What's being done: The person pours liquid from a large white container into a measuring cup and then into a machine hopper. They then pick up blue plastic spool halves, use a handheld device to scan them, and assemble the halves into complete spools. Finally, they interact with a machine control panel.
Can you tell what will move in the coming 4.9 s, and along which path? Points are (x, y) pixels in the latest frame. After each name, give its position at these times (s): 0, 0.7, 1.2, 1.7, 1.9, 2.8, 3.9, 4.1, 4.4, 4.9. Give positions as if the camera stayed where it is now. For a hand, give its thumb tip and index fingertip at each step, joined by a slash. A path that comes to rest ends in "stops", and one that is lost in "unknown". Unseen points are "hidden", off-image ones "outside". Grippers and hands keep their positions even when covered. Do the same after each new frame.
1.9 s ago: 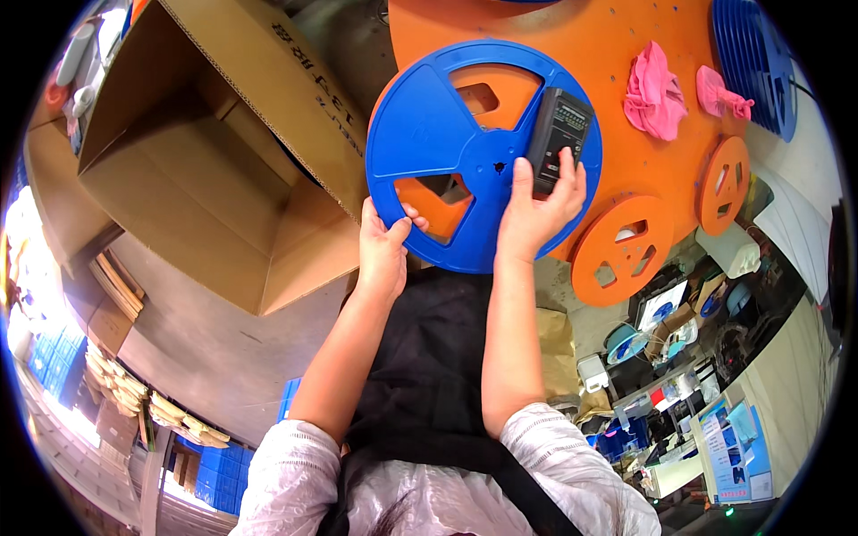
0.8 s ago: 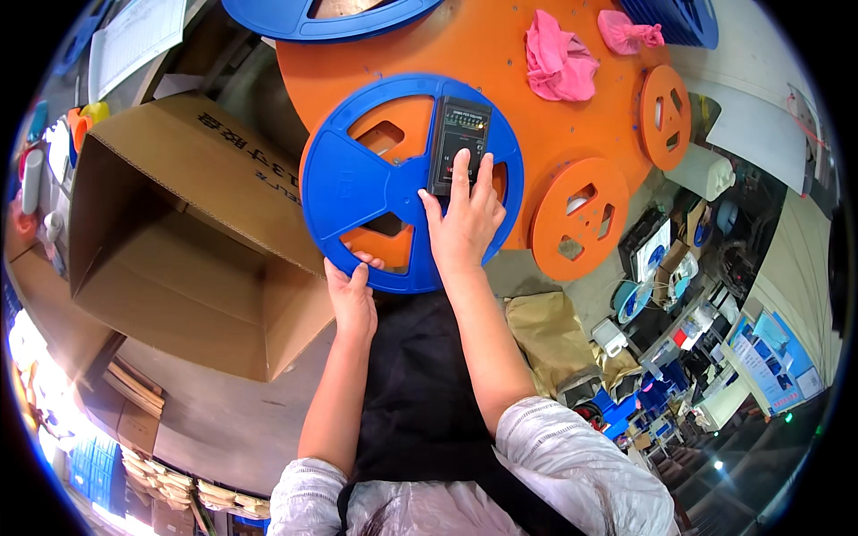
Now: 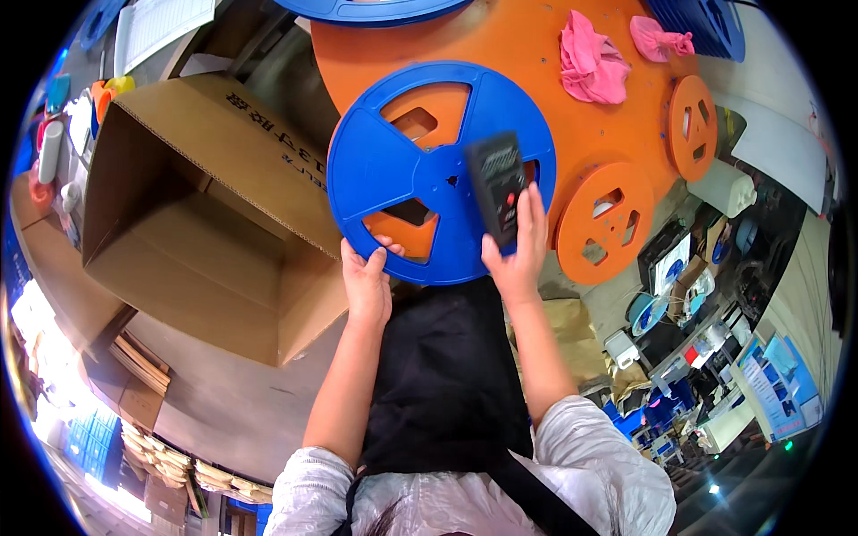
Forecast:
black handheld resistance meter: (497, 188) (464, 219) (463, 220) (482, 217) (454, 205) (608, 200) (333, 228) (330, 226) (412, 158) (564, 87)
blue plastic spool: (442, 174) (439, 168) (439, 169) (438, 170) (435, 170) (428, 165) hidden hidden hidden (295, 272)
left hand: (383, 247)/(368, 229) (373, 241)/(361, 224) (373, 240)/(361, 224) (374, 240)/(360, 220) (371, 238)/(359, 219) (445, 203)/(391, 158) unknown
right hand: (484, 232)/(522, 191) (452, 263)/(473, 227) (453, 263)/(472, 227) (468, 266)/(504, 218) (459, 255)/(489, 198) (638, 254)/(629, 208) (375, 327)/(348, 280) (366, 325)/(337, 277) (440, 253)/(473, 161) (508, 95)/(541, 52)

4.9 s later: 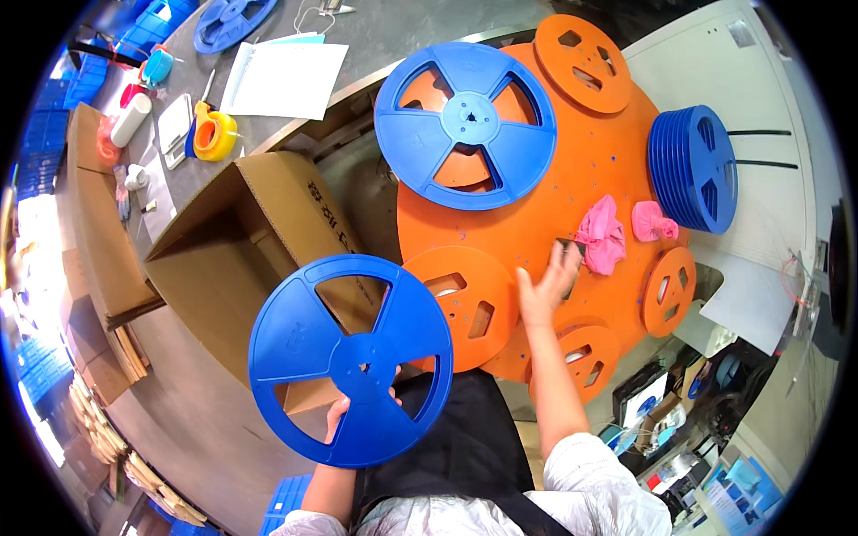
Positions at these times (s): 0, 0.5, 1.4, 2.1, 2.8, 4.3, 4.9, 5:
blue plastic spool: (353, 360) (356, 361) (265, 417) (330, 408) (273, 457) outside (273, 409) (258, 400)
blue plastic spool: (466, 123) (471, 128) (468, 377) (338, 499) (260, 463) outside (285, 421) (262, 410)
blue plastic spool half: hidden hidden (465, 357) (383, 452) (537, 431) outside (508, 432) (514, 389)
left hand: (350, 395)/(378, 361) (355, 394)/(385, 358) (276, 445)/(279, 402) (366, 453)/(343, 401) (265, 479)/(309, 449) outside (292, 445)/(306, 408) (260, 420)/(293, 403)
right hand: (523, 268)/(554, 243) (462, 212)/(467, 189) (592, 423)/(572, 413) outside/(416, 508) (560, 520)/(547, 485) outside (439, 470)/(460, 458) (441, 446)/(455, 436)

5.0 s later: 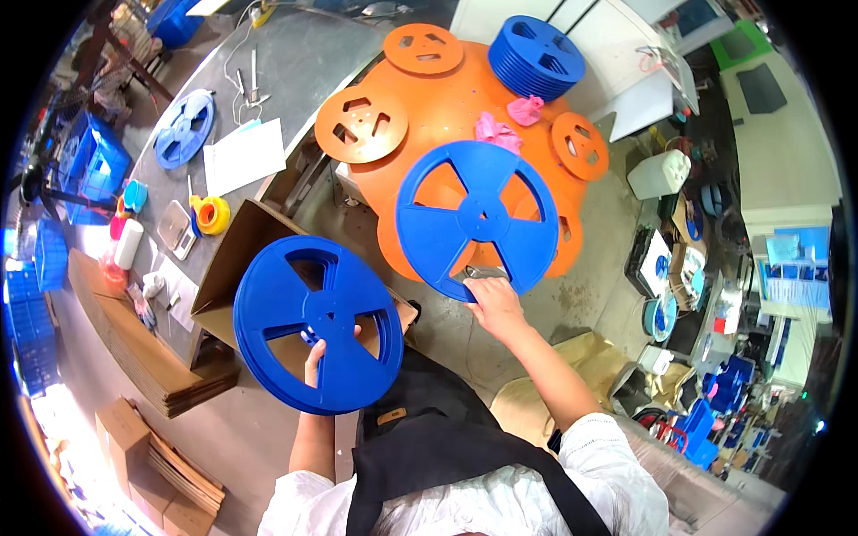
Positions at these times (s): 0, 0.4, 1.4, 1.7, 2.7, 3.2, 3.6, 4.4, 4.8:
blue plastic spool: (318, 327) (320, 307) (420, 306) (501, 334) (606, 500) (608, 487) (615, 451) (616, 432) (589, 450)
blue plastic spool: (323, 322) (323, 304) (426, 305) (508, 338) (606, 509) (610, 499) (606, 466) (615, 441) (591, 457)
blue plastic spool half: (479, 221) (447, 192) (428, 212) stops
left hand: (324, 340)/(346, 322) (321, 326)/(348, 308) (427, 325)/(442, 322) (487, 353)/(486, 351) (606, 494)/(594, 496) (624, 458)/(609, 464) (541, 471)/(558, 471) (590, 447)/(598, 432) (598, 438)/(573, 440)
right hand: (469, 304)/(470, 283) (462, 278)/(454, 264) (447, 371)/(460, 330) (492, 399)/(514, 374) (623, 512)/(621, 497) (627, 500)/(623, 483) (617, 485)/(613, 471) (584, 456)/(599, 444) (579, 477)/(585, 455)

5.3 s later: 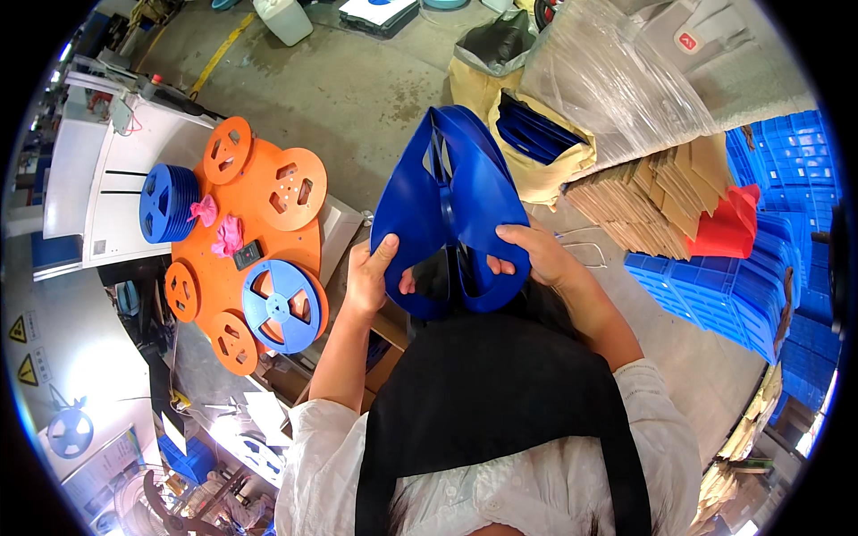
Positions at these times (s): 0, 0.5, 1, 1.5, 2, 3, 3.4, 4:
blue plastic spool: (448, 214) (426, 190) (445, 229) (423, 257) (425, 437) outside outside outside
blue plastic spool: (466, 206) (447, 179) (458, 224) (439, 246) (415, 429) outside outside outside
left hand: (392, 231)/(409, 248) (450, 234)/(447, 217) (403, 265)/(423, 275) (378, 318)/(401, 312) (460, 441)/(456, 429) (546, 528)/(541, 535) outside outside
right hand: (499, 228)/(480, 217) (459, 227)/(461, 205) (510, 232)/(489, 223) (468, 242)/(458, 254) (461, 422)/(441, 415) (541, 527)/(533, 525) outside outside

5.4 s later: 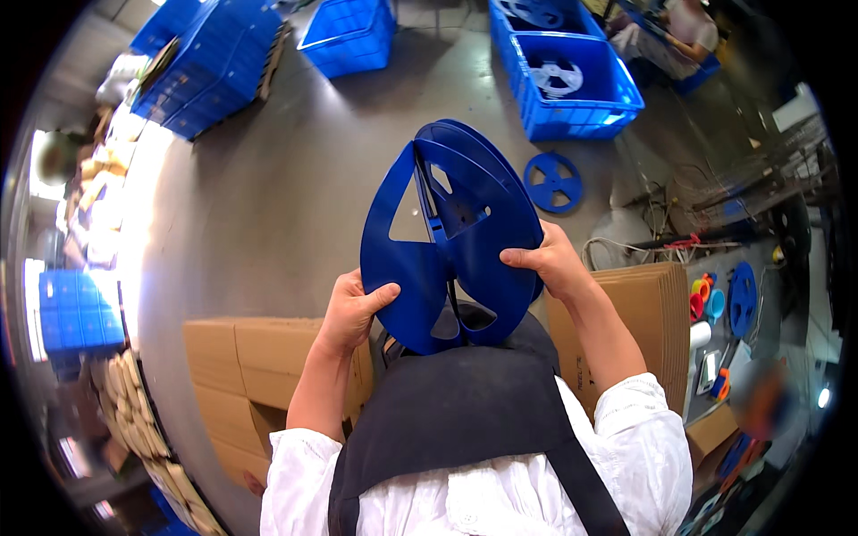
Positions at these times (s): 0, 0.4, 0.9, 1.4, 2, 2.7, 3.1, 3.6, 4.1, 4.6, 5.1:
blue plastic spool: (445, 244) (517, 166) (581, 145) (583, 193) (544, 157) (541, 158) (547, 143) (567, 171) (535, 131) (560, 138) (579, 192)
blue plastic spool: (473, 221) (549, 164) (600, 155) (591, 199) (558, 166) (553, 168) (557, 157) (590, 192) (598, 181) (587, 180) (581, 207)
left hand: (399, 286)/(402, 268) (462, 178)/(470, 173) (553, 167)/(572, 143) (546, 192)/(573, 174) (522, 129)/(520, 155) (516, 116)/(508, 149) (532, 141)/(544, 162) (523, 201)/(538, 194) (525, 164)/(524, 154) (537, 178)/(553, 166) (554, 191)/(574, 178)
right hand: (504, 256)/(498, 230) (558, 204)/(563, 184) (573, 174)/(590, 178) (545, 212)/(565, 209) (552, 213)/(527, 210) (555, 210)/(529, 207) (533, 163)/(552, 170) (595, 201)/(591, 198) (607, 204)/(606, 200) (593, 176)/(605, 186) (507, 219)/(552, 226)

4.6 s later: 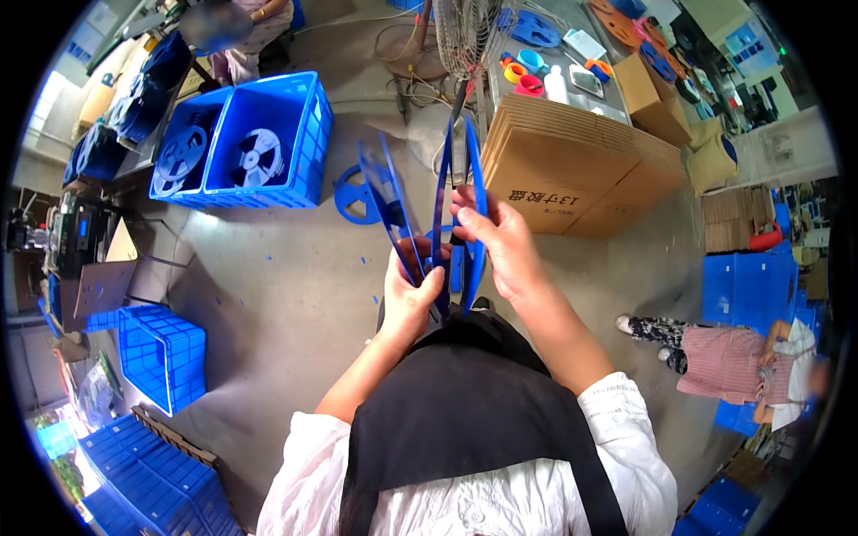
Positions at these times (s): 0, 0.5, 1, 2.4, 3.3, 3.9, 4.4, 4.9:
blue plastic spool: (399, 225) (453, 216) (458, 212) (464, 213) (479, 260) (442, 253) (454, 255) (441, 265)
blue plastic spool: (459, 214) (468, 219) (472, 215) (480, 214) (460, 248) (467, 250) (479, 260) (482, 240)
left hand: (445, 270)/(430, 244) (460, 254)/(443, 220) (459, 259)/(447, 219) (434, 254)/(458, 239) (431, 310)/(460, 286) (467, 306)/(468, 258) (462, 324)/(477, 297) (462, 317)/(460, 282)
right hand: (464, 212)/(462, 190) (456, 295)/(470, 248) (457, 254)/(470, 225) (483, 247)/(466, 257) (539, 288)/(533, 317) (511, 236)/(491, 226) (531, 193)/(505, 202) (533, 191)/(518, 197)

